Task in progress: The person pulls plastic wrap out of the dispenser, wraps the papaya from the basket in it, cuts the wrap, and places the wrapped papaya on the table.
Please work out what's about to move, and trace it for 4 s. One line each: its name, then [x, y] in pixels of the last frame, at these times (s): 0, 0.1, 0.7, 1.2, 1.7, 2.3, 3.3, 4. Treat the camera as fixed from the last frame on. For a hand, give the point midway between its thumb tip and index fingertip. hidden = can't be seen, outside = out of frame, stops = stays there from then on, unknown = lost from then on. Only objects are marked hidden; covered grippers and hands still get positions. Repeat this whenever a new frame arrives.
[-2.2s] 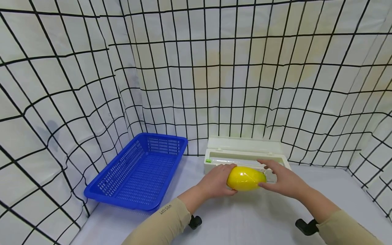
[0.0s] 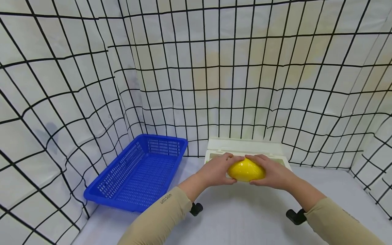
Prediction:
yellow papaya: [247, 170] [247, 170] [248, 163] [250, 151] [251, 141] [251, 148] [250, 169] [250, 168]
clear plastic wrap sheet: [247, 168] [247, 168] [248, 162] [250, 152] [250, 145] [250, 151] [250, 169] [250, 168]
left hand: [233, 170] [233, 170] [231, 162] [233, 149] [234, 140] [234, 146] [236, 168] [236, 169]
right hand: [240, 169] [241, 168] [243, 162] [246, 150] [247, 140] [248, 147] [246, 167] [249, 157]

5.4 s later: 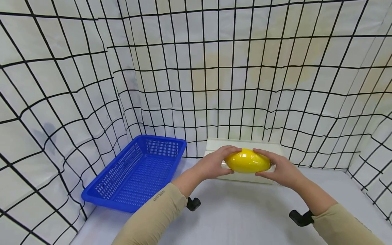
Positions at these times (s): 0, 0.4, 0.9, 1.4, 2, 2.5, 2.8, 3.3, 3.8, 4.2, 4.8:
yellow papaya: [247, 161] [248, 152] [249, 142] [250, 149] [250, 166] [248, 178] [246, 185] stops
clear plastic wrap sheet: [247, 161] [248, 153] [249, 146] [250, 152] [250, 166] [248, 177] [246, 183] [246, 186] stops
left hand: [230, 161] [230, 151] [231, 142] [231, 148] [232, 164] [230, 176] [229, 183] [229, 186] [228, 186] [223, 183] [229, 187]
right hand: [246, 162] [249, 151] [251, 142] [252, 148] [252, 164] [249, 176] [247, 180] [246, 189] [244, 188] [245, 186] [248, 182]

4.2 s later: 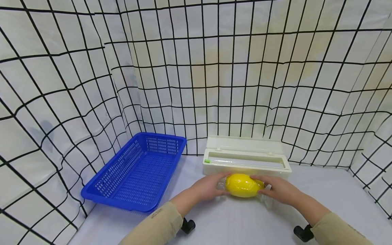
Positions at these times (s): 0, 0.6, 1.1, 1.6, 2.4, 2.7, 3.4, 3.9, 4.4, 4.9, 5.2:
yellow papaya: [244, 186] [245, 185] [244, 185] [244, 185] [246, 167] [247, 162] [250, 150] [249, 174] [245, 192] stops
clear plastic wrap sheet: [244, 183] [245, 184] [243, 183] [242, 182] [242, 169] [244, 165] [247, 155] [246, 177] [245, 188] stops
left hand: [223, 181] [229, 185] [228, 186] [228, 183] [228, 168] [229, 161] [231, 148] [230, 171] [228, 189] stops
right hand: [245, 184] [248, 181] [246, 191] [245, 186] [253, 167] [255, 161] [260, 150] [257, 169] [249, 189] [246, 189] [246, 188]

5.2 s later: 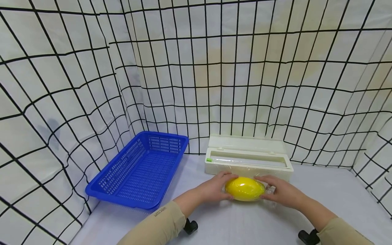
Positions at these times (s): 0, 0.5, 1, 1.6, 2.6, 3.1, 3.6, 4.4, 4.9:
green slide cutter: [209, 160] [209, 160] [209, 160] [209, 160] [207, 160] [208, 161] [223, 162] [245, 164] [264, 166]
left hand: [229, 186] [226, 184] [215, 171] [201, 158] [202, 157] stops
right hand: [248, 187] [250, 185] [248, 179] [226, 166] [201, 160] [204, 162] [216, 163] [239, 165] [256, 167]

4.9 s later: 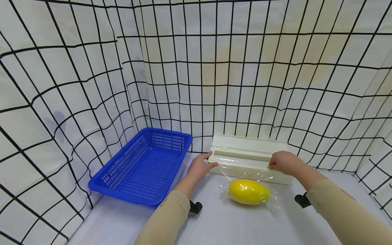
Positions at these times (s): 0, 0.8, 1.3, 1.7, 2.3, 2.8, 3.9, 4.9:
clear plastic wrap sheet: [249, 186] [249, 186] [249, 186] [249, 186] [249, 186] [249, 188] [250, 193] [251, 201]
green slide cutter: [269, 167] [292, 170] stops
left hand: [208, 156] [208, 156] [208, 156] [208, 156] [212, 161] [212, 165] [212, 174] [210, 193]
right hand: [260, 168] [284, 172] [284, 169] [278, 171] [275, 172] [275, 173] [283, 189] [280, 215]

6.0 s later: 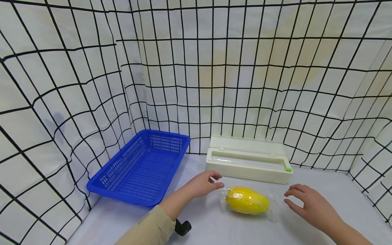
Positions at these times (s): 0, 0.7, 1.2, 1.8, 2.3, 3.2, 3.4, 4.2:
left hand: [216, 181] [227, 192] [224, 194] [227, 188] [232, 193] [227, 199] [225, 199] [219, 209]
right hand: [275, 200] [254, 202] [258, 192] [258, 204] [252, 197] [243, 186] [242, 186] [245, 219]

